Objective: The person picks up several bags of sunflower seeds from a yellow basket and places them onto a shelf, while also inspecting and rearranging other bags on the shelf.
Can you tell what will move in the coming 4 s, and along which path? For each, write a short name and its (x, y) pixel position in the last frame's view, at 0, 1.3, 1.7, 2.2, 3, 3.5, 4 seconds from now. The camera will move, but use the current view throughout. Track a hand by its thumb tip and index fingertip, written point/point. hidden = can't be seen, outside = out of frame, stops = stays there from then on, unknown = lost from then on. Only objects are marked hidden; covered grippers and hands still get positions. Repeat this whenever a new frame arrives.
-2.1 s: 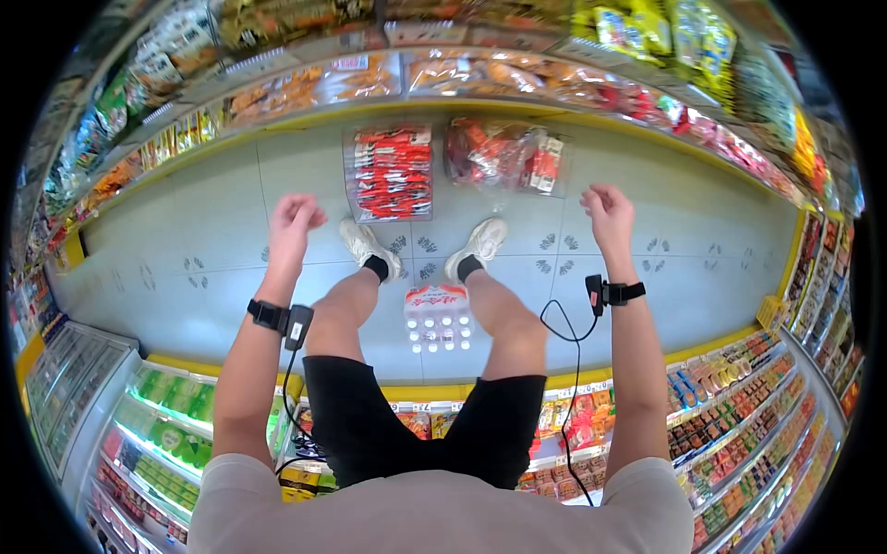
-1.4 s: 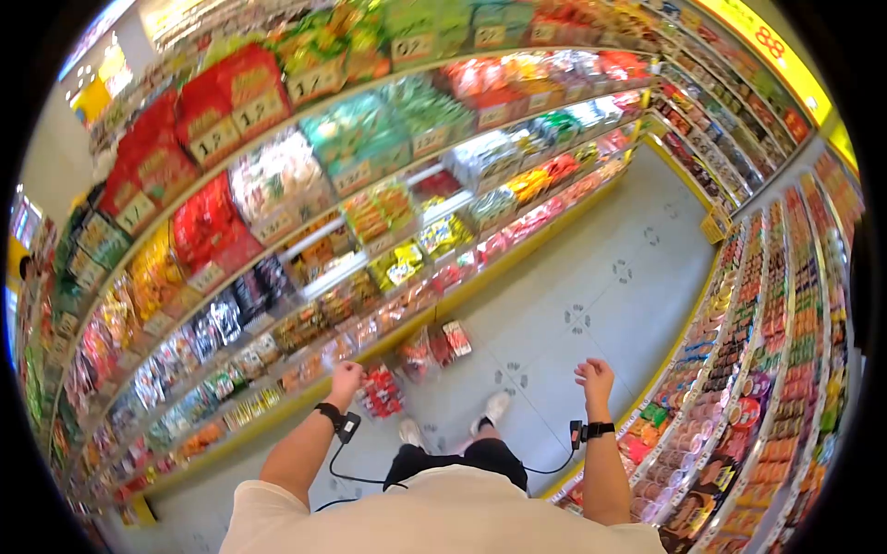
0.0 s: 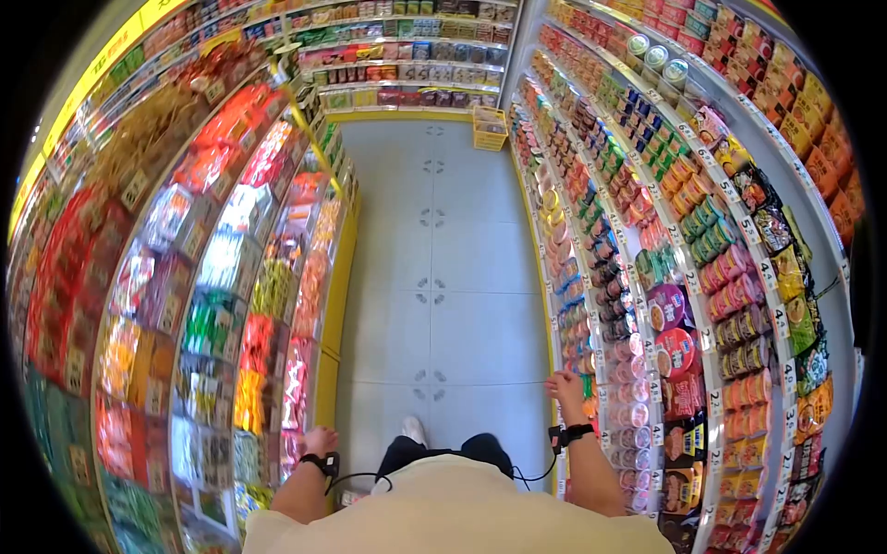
left hand: (316, 423)/(324, 424) (364, 222)/(364, 225) (401, 138)/(401, 142) (402, 119)/(402, 121) (396, 89)/(396, 93) (414, 71)/(413, 74) (423, 70)/(422, 73)
right hand: (555, 375)/(553, 373) (534, 171)/(535, 173) (525, 136)/(527, 138) (517, 108)/(516, 110) (487, 78)/(487, 80) (486, 82)/(485, 84) (481, 102)/(480, 103)

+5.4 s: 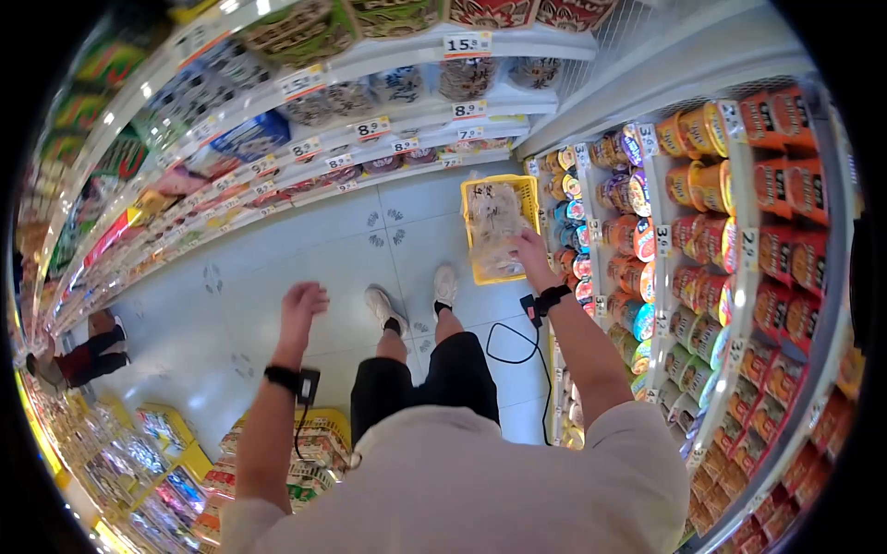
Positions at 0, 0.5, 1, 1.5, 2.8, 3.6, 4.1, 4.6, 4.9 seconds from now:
clear bag of pale sunflower seeds: (495, 233) (399, 326) (251, 308) (257, 298) (174, 200) (197, 248) (208, 252) (209, 269) (203, 281)
left hand: (314, 287)/(318, 285) (327, 363)/(317, 290) (218, 366)/(213, 314) (220, 377)/(199, 325) (150, 233)/(151, 211) (177, 277)/(181, 263) (192, 284)/(195, 267) (195, 301)/(199, 290) (190, 313)/(192, 300)
right hand: (510, 238)/(509, 238) (400, 329)/(430, 337) (288, 342)/(282, 305) (311, 250)/(297, 241) outside outside outside unknown

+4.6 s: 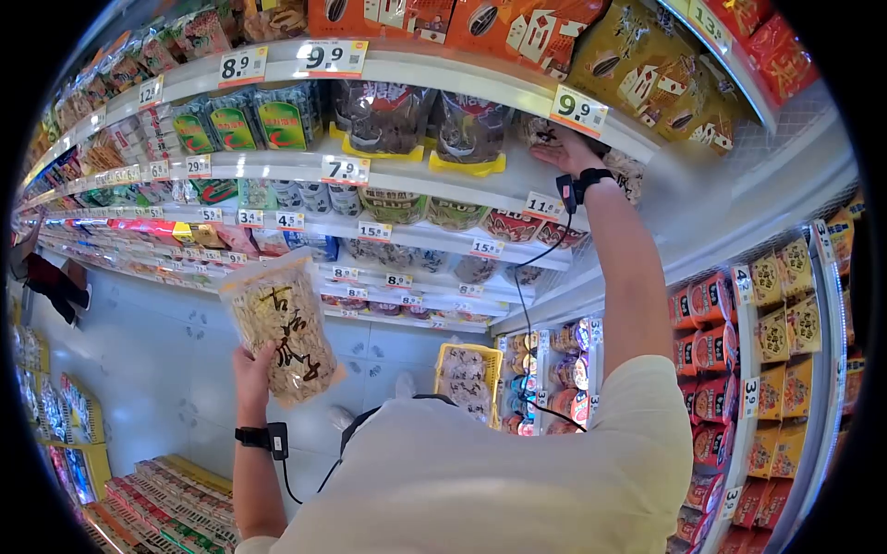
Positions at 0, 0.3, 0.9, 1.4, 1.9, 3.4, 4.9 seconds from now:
clear bag of pale sunflower seeds: (281, 328) (276, 333) (297, 320) (389, 283) (457, 267) (362, 301) (596, 232)
clear bag of pale sunflower seeds: (625, 176) (625, 176) (625, 176) (625, 176) (625, 176) (603, 162) (658, 186)
left hand: (269, 343)/(267, 337) (266, 349)/(262, 341) (280, 335)/(279, 325) (354, 273)/(363, 271) (427, 257)/(433, 252) (330, 308)/(332, 296) (579, 245)/(571, 236)
right hand: (552, 124)/(547, 131) (559, 115)/(550, 119) (564, 120)/(555, 128) (493, 257)/(483, 262) (597, 226)/(601, 225) (559, 118)/(552, 120) (619, 256)/(619, 244)

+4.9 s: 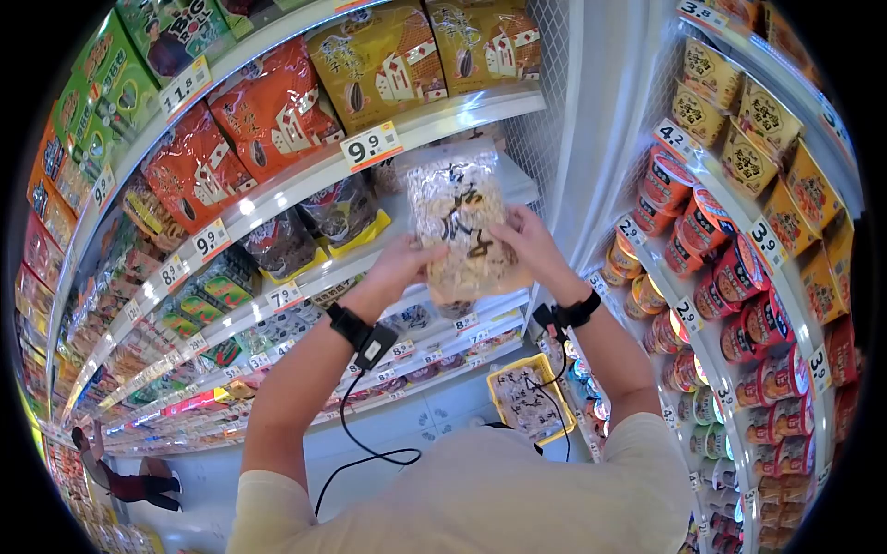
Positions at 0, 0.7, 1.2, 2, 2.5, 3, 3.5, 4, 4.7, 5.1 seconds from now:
clear bag of pale sunflower seeds: (459, 222) (484, 162) (489, 161) (478, 158) (474, 159) (471, 155) (468, 154) (470, 155) (462, 147) (462, 147)
left hand: (445, 246)/(446, 240) (461, 166)/(458, 160) (470, 176)/(466, 163) (464, 156)/(458, 150) (457, 141)/(455, 140) (452, 150)/(453, 148) (460, 133)/(466, 135) (410, 187)/(405, 167) (403, 223)/(405, 212) (351, 387)/(351, 382)
right hand: (493, 226)/(494, 214) (492, 172)/(512, 137) (504, 181)/(519, 142) (493, 148)/(502, 117) (486, 175)/(504, 148) (469, 172)/(501, 140) (465, 168)/(494, 142) (462, 166)/(495, 141) (528, 223)/(536, 209) (560, 385)/(565, 383)

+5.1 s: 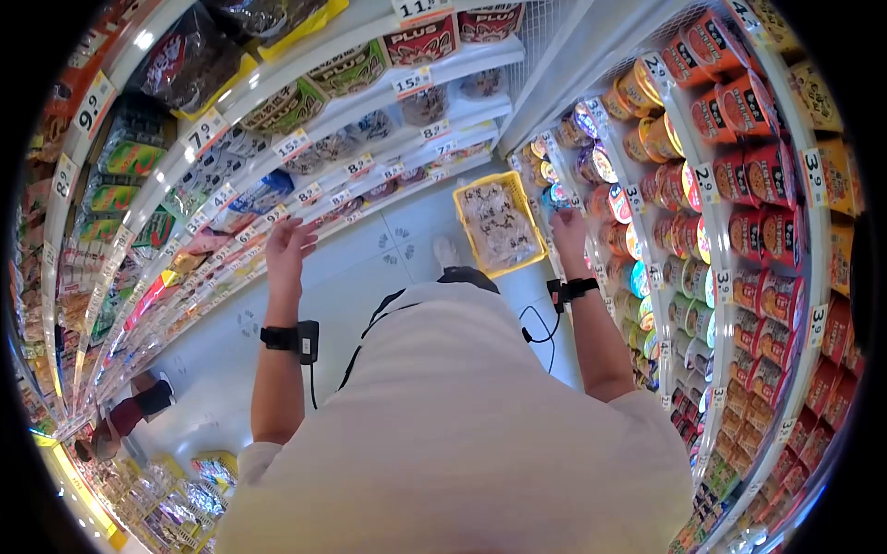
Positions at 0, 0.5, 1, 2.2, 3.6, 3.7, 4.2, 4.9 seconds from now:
clear bag of pale sunflower seeds: (504, 240) (504, 240) (504, 240) (499, 237) (352, 371) (338, 374) (325, 359) (307, 368)
left hand: (303, 228)/(303, 221) (316, 293)/(317, 287) (345, 307)/(346, 304) (385, 297)/(386, 295) (291, 403)/(293, 404) (277, 410)/(282, 411) (262, 398)/(271, 393) (275, 414)/(283, 406)
right hand: (554, 215)/(559, 213) (514, 281)/(517, 281) (498, 272)/(498, 275) (501, 229)/(497, 230) (316, 356)/(342, 352) (315, 356)/(334, 359) (319, 372)/(347, 366) (288, 392)/(318, 384)

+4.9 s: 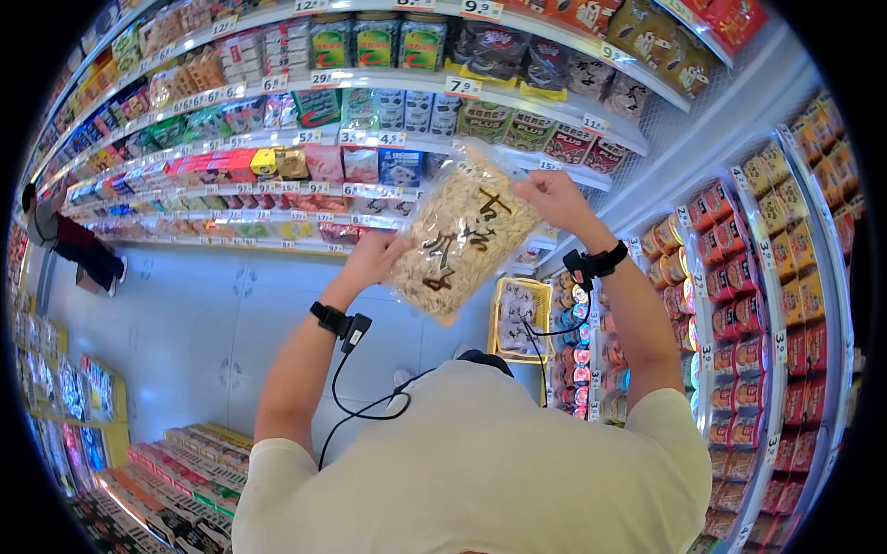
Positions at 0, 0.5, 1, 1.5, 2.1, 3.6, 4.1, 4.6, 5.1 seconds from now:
clear bag of pale sunflower seeds: (463, 233) (527, 206) (600, 164) (638, 116) (611, 90) (610, 85) hidden hidden hidden
left hand: (411, 241)/(399, 256) (490, 224)/(489, 208) (571, 157)/(566, 153) (613, 131)/(602, 113) (589, 94)/(579, 72) (595, 94)/(586, 79) (457, 176)/(452, 175) (428, 273)/(425, 272) (414, 308)/(413, 307)
right hand: (517, 189)/(533, 203) (563, 159)/(573, 173) (600, 188)/(593, 177) (637, 131)/(633, 125) (616, 91)/(614, 84) (624, 88)/(624, 91) (603, 230)/(601, 232) (537, 349)/(536, 354) (509, 340)/(510, 343)

